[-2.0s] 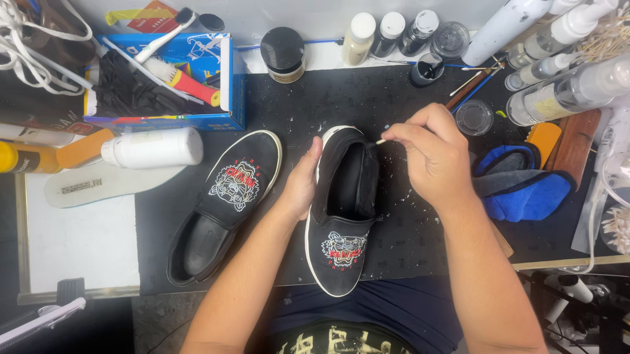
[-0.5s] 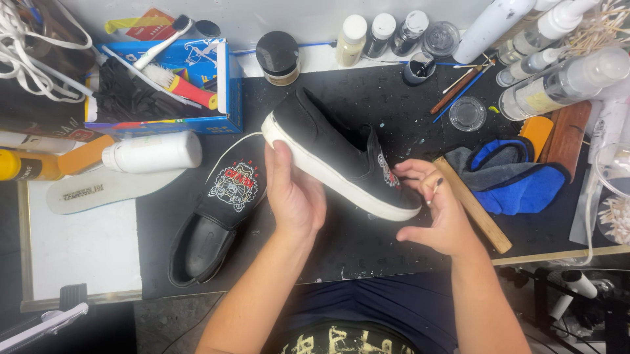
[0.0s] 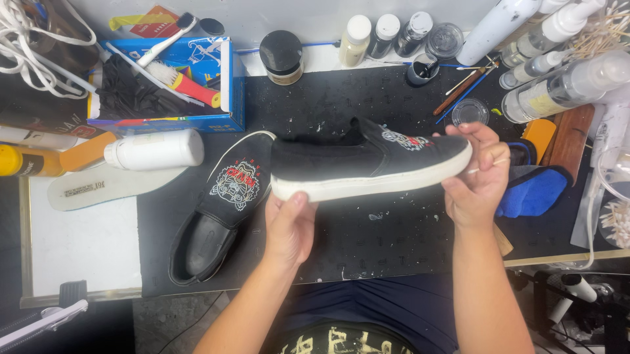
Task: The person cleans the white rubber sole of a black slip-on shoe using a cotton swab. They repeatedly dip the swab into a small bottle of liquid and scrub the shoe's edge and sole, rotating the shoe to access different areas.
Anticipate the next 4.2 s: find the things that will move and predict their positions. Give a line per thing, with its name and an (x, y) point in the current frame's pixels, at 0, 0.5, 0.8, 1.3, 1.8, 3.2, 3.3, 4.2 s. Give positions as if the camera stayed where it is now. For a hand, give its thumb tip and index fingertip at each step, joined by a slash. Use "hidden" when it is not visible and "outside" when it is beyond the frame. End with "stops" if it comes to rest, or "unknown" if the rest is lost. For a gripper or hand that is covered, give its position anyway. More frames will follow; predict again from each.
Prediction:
black slip-on shoe with tiger embroidery: (369, 162) (337, 160) (361, 172) (354, 158) (356, 146) stops
cotton swab with black-stained tip: (484, 167) (480, 94) (458, 71) (449, 76) (441, 80) (379, 162) (370, 176) (358, 178)
left hand: (302, 194)/(305, 164) (305, 212)/(289, 185) (348, 239)/(275, 176) (349, 229)/(272, 179) (354, 216)/(281, 164) (355, 215)/(287, 165) stops
right hand: (443, 174)/(482, 160) (482, 96)/(480, 104) (454, 75)/(455, 68) (430, 63)/(428, 67) (437, 78)/(445, 80) (384, 169)/(383, 163) (375, 181)/(374, 175) (368, 184)/(366, 176)

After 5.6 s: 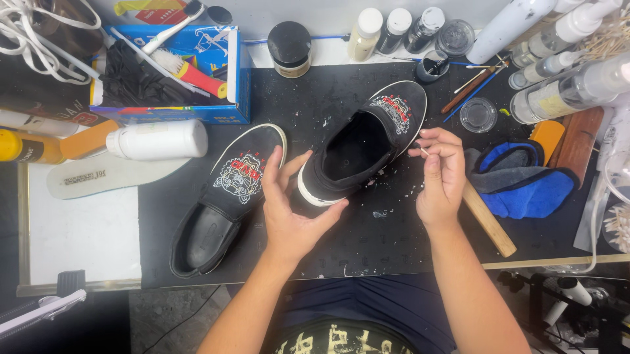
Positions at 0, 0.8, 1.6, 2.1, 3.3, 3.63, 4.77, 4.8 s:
black slip-on shoe with tiger embroidery: (364, 141) (371, 139) (371, 141) (375, 144) (379, 148) (379, 148) (375, 151) (375, 151)
cotton swab with black-stained tip: (423, 150) (362, 194) (378, 192) (380, 201) (379, 210) (383, 197) (452, 63) (454, 63)
left hand: (344, 203)/(277, 147) (355, 202)/(302, 147) (360, 206)/(299, 150) (360, 212)/(310, 161) (343, 216)/(327, 174) (343, 216)/(326, 176) (342, 219)/(321, 195) (343, 219)/(321, 195)
right hand: (432, 155)/(426, 152) (369, 193)/(375, 189) (382, 192)/(387, 186) (388, 200)/(390, 195) (384, 217)/(388, 213) (398, 195)/(402, 194) (461, 67)/(461, 70) (463, 67)/(463, 71)

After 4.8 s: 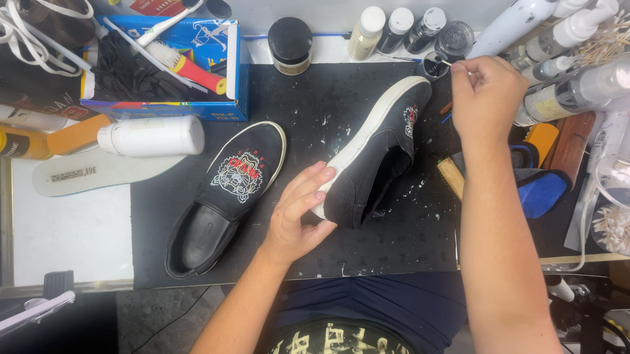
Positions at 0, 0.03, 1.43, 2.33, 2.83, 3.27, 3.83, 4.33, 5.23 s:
black slip-on shoe with tiger embroidery: (375, 150) (375, 151) (379, 153) (381, 152) (381, 152) (383, 151) (382, 152) (358, 146) (349, 150)
cotton swab with black-stained tip: (450, 65) (452, 65) (393, 205) (405, 186) (410, 168) (414, 155) (411, 170) (431, 159) (379, 165)
left hand: (341, 218)/(322, 193) (341, 218)/(322, 193) (346, 221)/(327, 199) (343, 217)/(327, 199) (340, 216)/(327, 199) (339, 215)/(330, 199) (340, 214)/(330, 198) (339, 211)/(288, 170) (331, 218)/(279, 179)
right hand: (459, 69)/(459, 72) (461, 69)/(461, 73) (401, 209)/(404, 204) (411, 189)/(414, 186) (414, 176)/(417, 175) (417, 168)/(423, 162) (416, 181)/(424, 179) (436, 168)/(433, 166) (383, 174)/(382, 175)

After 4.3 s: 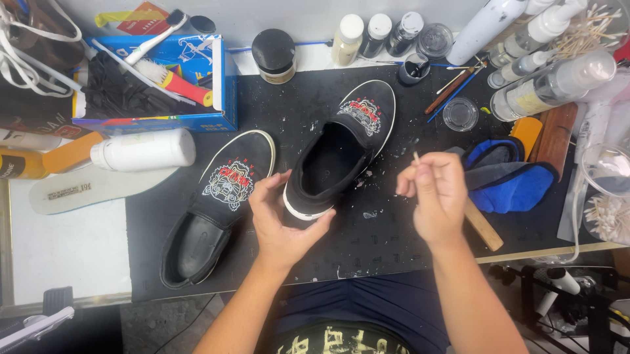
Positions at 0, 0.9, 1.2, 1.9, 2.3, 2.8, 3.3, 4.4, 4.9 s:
black slip-on shoe with tiger embroidery: (342, 149) (333, 154) (334, 156) (332, 153) (339, 151) (333, 170) (344, 153) stops
cotton swab with black-stained tip: (416, 158) (365, 167) (364, 166) (344, 181) (401, 169) (410, 167) (467, 106) (455, 88) (455, 88)
left hand: (330, 214)/(277, 177) (324, 222)/(269, 186) (325, 223)/(270, 186) (322, 221)/(268, 184) (325, 216)/(267, 179) (326, 237)/(276, 206) (363, 247)/(306, 200) (340, 234)/(337, 210) (378, 244)/(375, 219)
right hand: (423, 167)/(420, 164) (372, 175)/(371, 176) (370, 176)/(369, 176) (355, 187)/(354, 182) (401, 178)/(401, 173) (414, 178)/(416, 172) (471, 118)/(478, 114) (600, 194)/(610, 192) outside

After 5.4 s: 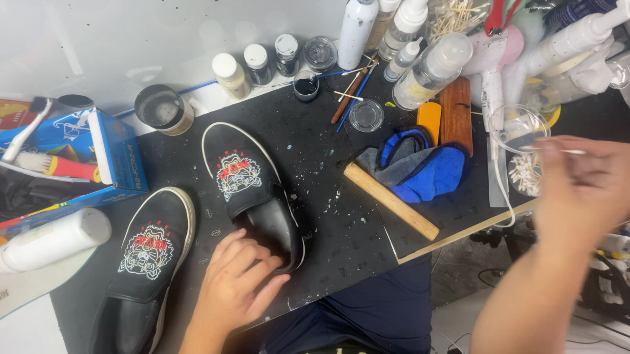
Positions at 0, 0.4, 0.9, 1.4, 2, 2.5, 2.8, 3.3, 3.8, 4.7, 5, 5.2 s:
clean white cotton swab: (556, 150) (339, 205) (232, 210) (231, 202) (201, 193) (214, 188) (222, 187) (283, 201) (288, 201) stops
small clear dropper bottle: (402, 61) (402, 61) (402, 61) (401, 65) (312, 140) (302, 147) (307, 147) (329, 179) (324, 187) (316, 188) stops
left hand: (286, 278)/(278, 264) (305, 261)/(303, 237) (234, 210)/(242, 202) (232, 211)/(228, 203) (198, 203)/(211, 204) (223, 199)/(211, 192) (226, 199)/(220, 194) (288, 213)/(280, 211) (293, 211)/(283, 213) stops
right hand: (549, 149)/(565, 145) (348, 209)/(361, 208) (359, 125)/(375, 111) (432, 42)/(442, 36) (328, 132)/(330, 126) (299, 146)/(307, 123) (301, 156)/(311, 129) (330, 188)/(334, 161) (336, 192)/(336, 172) (336, 194)/(329, 174) stops

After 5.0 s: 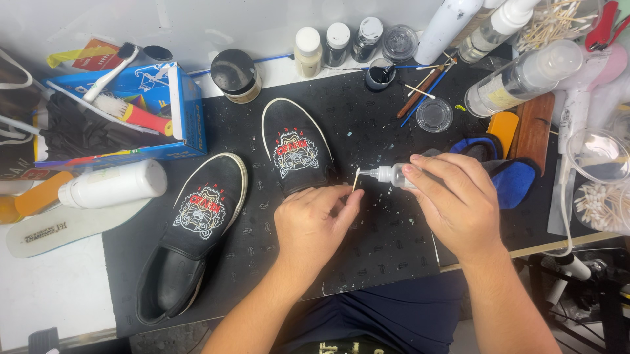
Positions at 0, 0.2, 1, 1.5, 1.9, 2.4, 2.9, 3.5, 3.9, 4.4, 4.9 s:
black slip-on shoe with tiger embroidery: (298, 162) (298, 162) (298, 162) (298, 162) (298, 162) (298, 162) (298, 162) (297, 179) (285, 177) stops
clean white cotton swab: (355, 181) (355, 180) (347, 186) (340, 186) (340, 185) (339, 185) (345, 182) (399, 168) (397, 179) (380, 214) (386, 195)
small clear dropper bottle: (396, 175) (396, 174) (382, 115) (378, 118) stops
blue and grey cloth: (504, 175) (504, 175) (504, 175) (480, 172) (445, 158) (428, 162) (418, 168) stops
left hand: (358, 193)/(350, 193) (359, 192)/(349, 193) (345, 198)/(340, 194) (336, 199)/(335, 189) (336, 200)/(333, 191) (335, 201)/(332, 190) (340, 200)/(339, 184) (347, 258)/(323, 240) (316, 221)/(300, 220) (315, 217)/(299, 228) (317, 231)/(311, 230)
right hand: (407, 185)/(407, 165) (407, 186)/(408, 164) (371, 128)/(395, 101) (446, 183)/(440, 152) (407, 173)/(404, 162) (353, 179)/(355, 173) (368, 191)/(364, 182) (399, 177)/(397, 172) (405, 187)/(406, 184) (376, 218)/(390, 215) (382, 198)/(392, 194)

